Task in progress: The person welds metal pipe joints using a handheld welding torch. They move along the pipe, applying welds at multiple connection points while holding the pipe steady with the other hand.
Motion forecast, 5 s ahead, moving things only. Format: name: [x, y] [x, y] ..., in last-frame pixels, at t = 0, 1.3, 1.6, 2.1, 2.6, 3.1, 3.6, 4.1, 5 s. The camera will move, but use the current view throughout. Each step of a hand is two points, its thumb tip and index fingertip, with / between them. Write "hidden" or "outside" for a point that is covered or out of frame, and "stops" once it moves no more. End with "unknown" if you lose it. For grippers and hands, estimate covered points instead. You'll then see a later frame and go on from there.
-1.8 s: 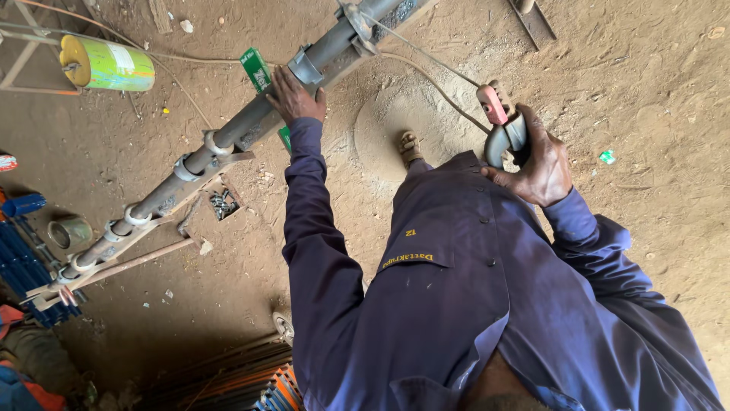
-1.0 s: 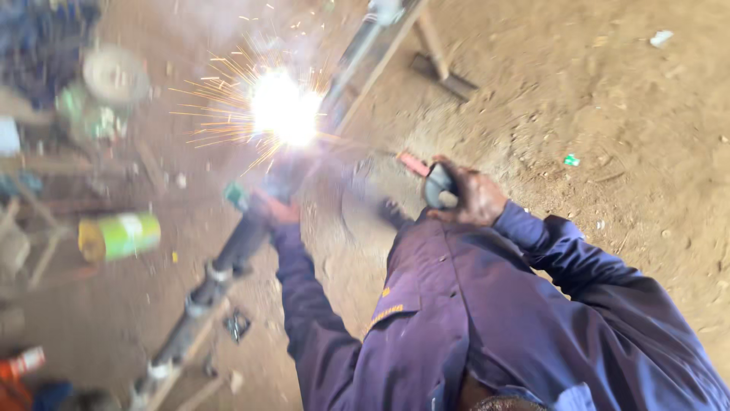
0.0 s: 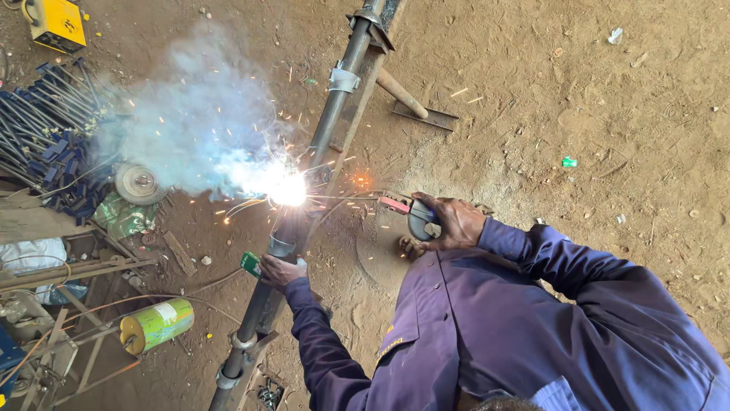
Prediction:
welding electrode holder with red tip: [414, 213] [419, 209] [447, 198] [467, 189] [383, 169] [361, 81] [366, 14] [351, 24] [343, 23]
long steel pipe with collars: [274, 268] [272, 286] [264, 301] [264, 299] [274, 284] stops
welding cable: [348, 199] [348, 199] [348, 199] [348, 199] [316, 218] [355, 189] [317, 78] [310, 59] [314, 62]
left hand: [298, 253]/[259, 251] [300, 252]/[260, 250] [302, 259]/[261, 256] [306, 256]/[262, 256] [456, 215]/[453, 196] [406, 217]/[398, 226] [402, 179]/[400, 191] [410, 168]/[410, 184] [414, 167]/[412, 182]
right hand: [425, 248]/[416, 189] [429, 242]/[423, 185] [453, 235]/[449, 179] [475, 228]/[468, 174] [393, 196]/[385, 170] [372, 106]/[357, 74] [358, 53]/[343, 48] [340, 63]/[337, 62] [325, 62]/[330, 63]

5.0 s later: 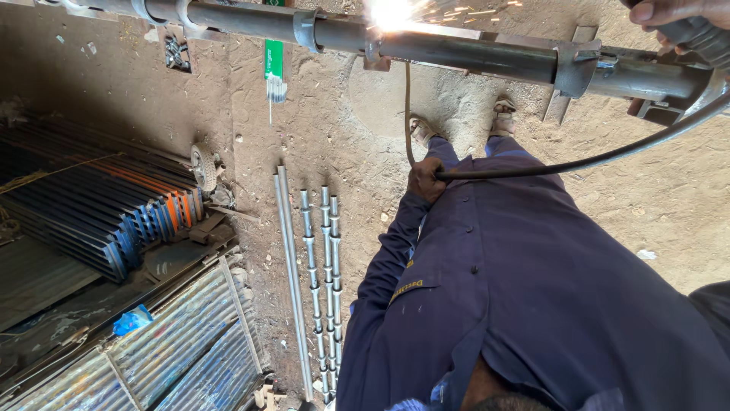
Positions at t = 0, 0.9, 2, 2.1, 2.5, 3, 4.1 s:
welding electrode holder with red tip: [698, 34] [597, 108] [332, 108] [324, 117] [311, 154] [340, 186] [345, 213]
long steel pipe with collars: [262, 23] [277, 30] [203, 38] stops
welding cable: [525, 171] [349, 139] stops
left hand: [456, 172]/[437, 174] [361, 76]/[332, 42] [194, 73]/[189, 72] [188, 66]/[182, 65] [190, 60]/[183, 56] [285, 67]/[273, 56] [345, 16]/[342, 8]
right hand: [612, 17]/[619, 10] [536, 153]/[590, 110] [309, 137]/[346, 98] [300, 144]/[340, 109] [289, 168]/[321, 146] [309, 194]/[358, 186] [317, 218]/[361, 211]

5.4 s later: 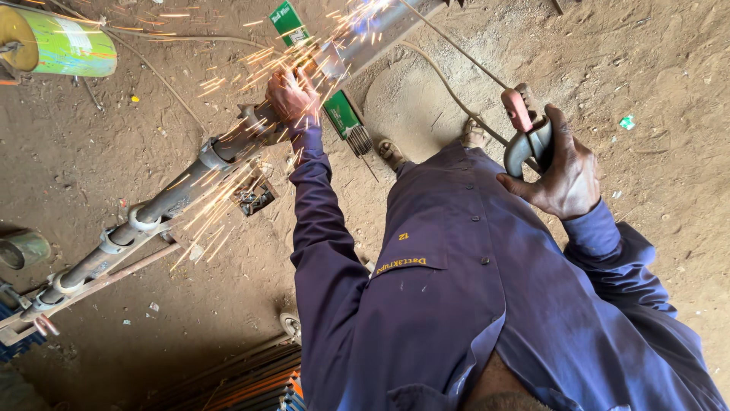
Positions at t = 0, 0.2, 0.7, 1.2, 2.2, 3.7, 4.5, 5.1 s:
welding electrode holder with red tip: [527, 135] [527, 134] [529, 132] [532, 131] [405, 173] [367, 171] [366, 168] [362, 167]
long steel pipe with collars: [251, 131] [250, 130] [249, 128] [247, 130] [232, 145] [208, 162] [203, 161] [201, 161]
small metal pin: [300, 67] [289, 77] [289, 76] [291, 75] [228, 95] stops
left hand: [299, 67]/[288, 68] [299, 69]/[291, 69] [301, 68]/[293, 70] [297, 66]/[290, 70] [239, 94]/[231, 96] stops
right hand: [501, 178]/[553, 104] [502, 178]/[552, 106] [503, 175]/[556, 104] [533, 163]/[559, 110] [397, 198]/[417, 182] [357, 193]/[375, 181] [356, 191]/[373, 179] [353, 189]/[368, 177]

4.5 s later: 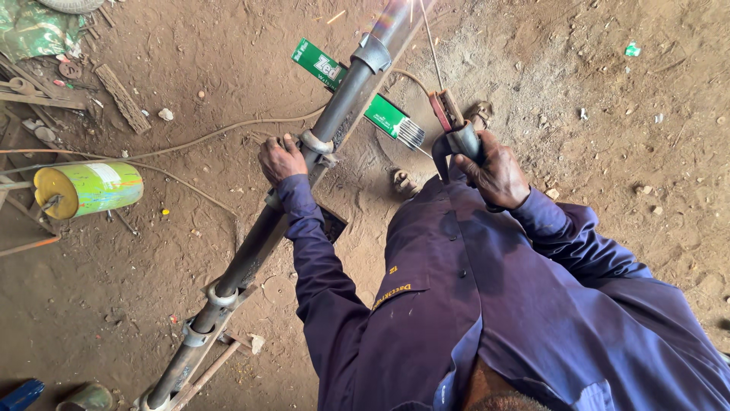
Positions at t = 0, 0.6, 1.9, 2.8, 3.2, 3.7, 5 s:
welding electrode holder with red tip: [456, 131] [452, 131] [451, 133] [451, 132] [448, 127] [457, 127] [582, 89]
long steel pipe with collars: [279, 200] [278, 201] [277, 201] [277, 201] [275, 201] [276, 202] [300, 168]
left hand: [287, 135]/[278, 141] [285, 134]/[274, 141] [285, 135]/[275, 143] [287, 134]/[280, 144] [285, 134]/[279, 143] [282, 132]/[273, 138] [390, 49]/[353, 21]
right hand: [456, 158]/[466, 142] [453, 157]/[460, 142] [451, 158]/[461, 144] [451, 157]/[458, 143] [450, 154]/[458, 134] [456, 151]/[470, 135] [587, 104]/[581, 88]

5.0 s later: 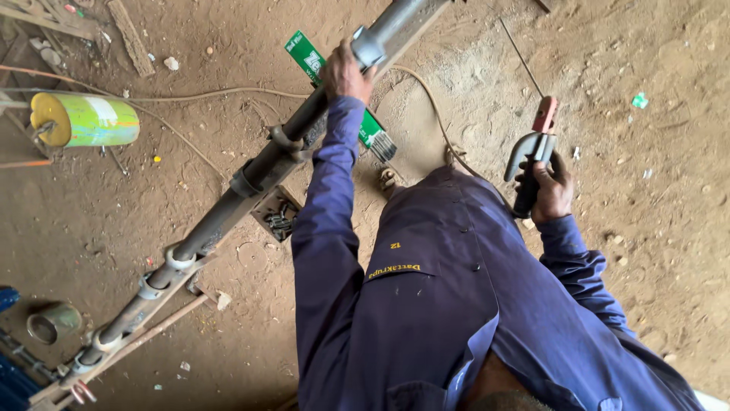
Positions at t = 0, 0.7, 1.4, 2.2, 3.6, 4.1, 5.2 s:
welding electrode holder with red tip: [538, 148] [543, 143] [467, 171] [431, 179] [422, 175] [421, 175] [460, 170]
long steel pipe with collars: [268, 160] [265, 165] [227, 207] [223, 211] [219, 212] [218, 213] [223, 209]
left hand: [375, 66]/[344, 32] [304, 141]/[273, 121] [300, 150]/[277, 122] [297, 150]/[274, 116] [292, 145]/[274, 116] [283, 132]/[273, 116] [294, 147]/[276, 120]
right hand: [538, 164]/[539, 147] [534, 185]/[561, 125] [470, 218]/[475, 150] [439, 226]/[442, 159] [431, 221]/[433, 157] [429, 221]/[431, 156] [465, 218]/[470, 148]

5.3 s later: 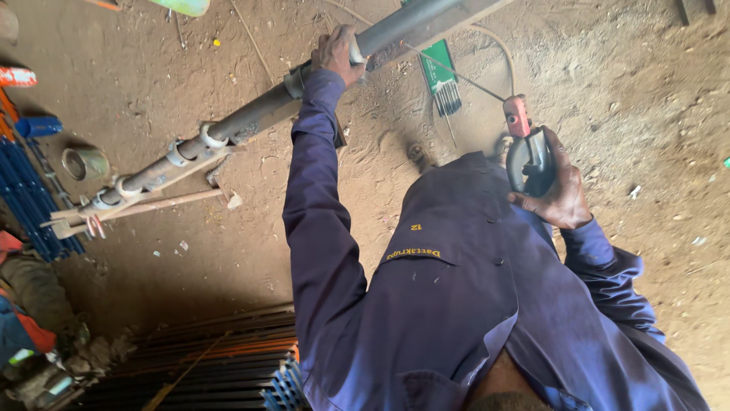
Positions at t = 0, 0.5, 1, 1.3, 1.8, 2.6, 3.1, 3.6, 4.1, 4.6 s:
welding electrode holder with red tip: [526, 146] [529, 145] [476, 150] [464, 155] [459, 154] [447, 157] stops
long steel pipe with collars: [269, 105] [266, 121] [277, 109] [282, 105] [283, 105] hidden hidden hidden hidden [282, 104]
left hand: [362, 67]/[354, 27] [316, 100]/[287, 77] [298, 131]/[262, 101] stops
right hand: [510, 200]/[552, 128] [516, 198]/[550, 126] [464, 202]/[500, 128] [452, 206]/[486, 134] [447, 203]/[486, 133] [437, 206]/[471, 134] stops

